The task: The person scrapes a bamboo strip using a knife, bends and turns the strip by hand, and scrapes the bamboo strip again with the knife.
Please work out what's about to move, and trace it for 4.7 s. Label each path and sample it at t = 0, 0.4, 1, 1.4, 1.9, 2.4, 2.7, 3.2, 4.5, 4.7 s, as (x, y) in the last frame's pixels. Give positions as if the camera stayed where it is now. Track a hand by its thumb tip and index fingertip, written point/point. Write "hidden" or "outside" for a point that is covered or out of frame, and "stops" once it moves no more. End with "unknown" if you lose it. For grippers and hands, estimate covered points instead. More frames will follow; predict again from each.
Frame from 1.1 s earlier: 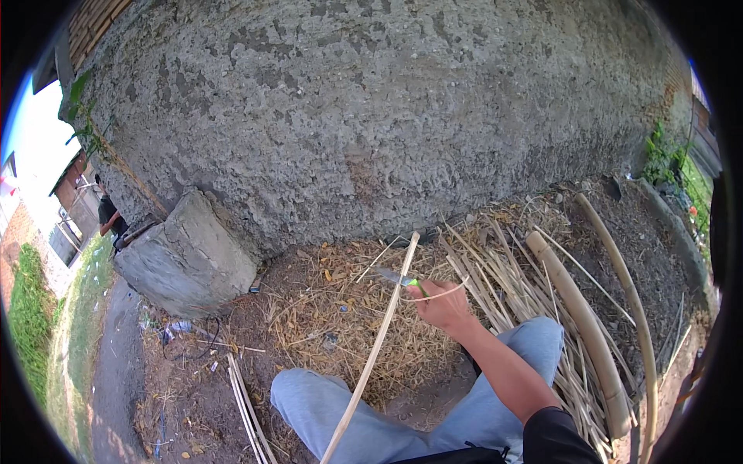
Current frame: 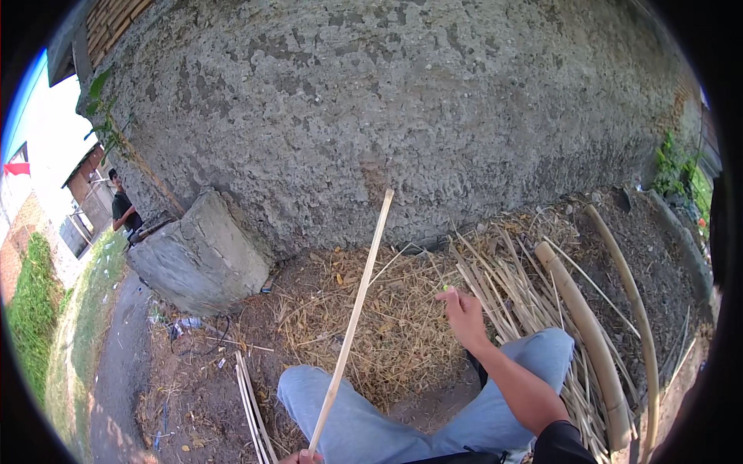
long thin bamboo strip: (348, 340) (385, 336) (379, 327) (396, 339) (392, 359) (382, 380) (397, 391) (379, 347) (381, 337) (393, 342)
knife with green handle: (446, 288) (394, 347) (391, 357) (422, 299) (440, 278) (446, 269) (490, 240) (459, 281) (389, 343) (422, 293)
left hand: (307, 453)/(316, 463) (340, 426)/(347, 446) (346, 423)/(357, 438) (352, 440)/(359, 451) outside outside outside (326, 433)/(323, 428) (344, 426)/(349, 428) (343, 439)/(347, 441)
right hand: (449, 293)/(439, 304) (399, 356)/(406, 350) (396, 365)/(403, 355) (421, 316)/(431, 314) (443, 285)/(448, 291) (448, 274)/(458, 284) (489, 247)/(487, 262) (468, 281)/(450, 294) (395, 350)/(404, 345) (418, 310)/(426, 310)

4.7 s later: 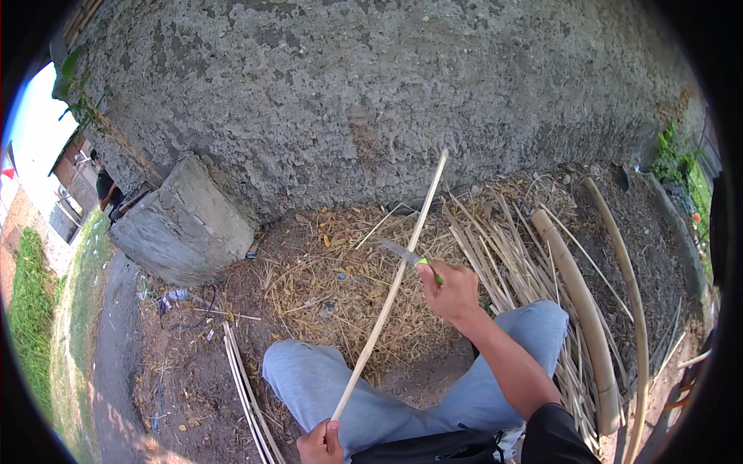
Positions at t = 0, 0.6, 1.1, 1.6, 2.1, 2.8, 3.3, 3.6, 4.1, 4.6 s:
long thin bamboo strip: (384, 313) (382, 343) (334, 347) (323, 348) (355, 331) (327, 332) (279, 318) (259, 161) (312, 156) (299, 224)
knife with green handle: (417, 260) (448, 225) (500, 211) (484, 230) (424, 286) (459, 255) (409, 284) (422, 264) (428, 272) (419, 271)
left hand: (333, 422)/(337, 423) (310, 462)/outside outside (266, 433)/(264, 432) (285, 387)/(284, 382) (276, 367)/(270, 366) (251, 327)/(242, 325) (278, 229)/(272, 200) (394, 248)/(404, 232) (374, 270)/(389, 256)
right hand: (413, 279)/(421, 279) (450, 231)/(460, 247) (500, 209)/(492, 225) (474, 247)/(482, 252) (435, 288)/(432, 272) (441, 266)/(447, 271) (412, 291)/(414, 275) (405, 274)/(417, 274) (409, 271)/(422, 272) (424, 270)/(422, 259)

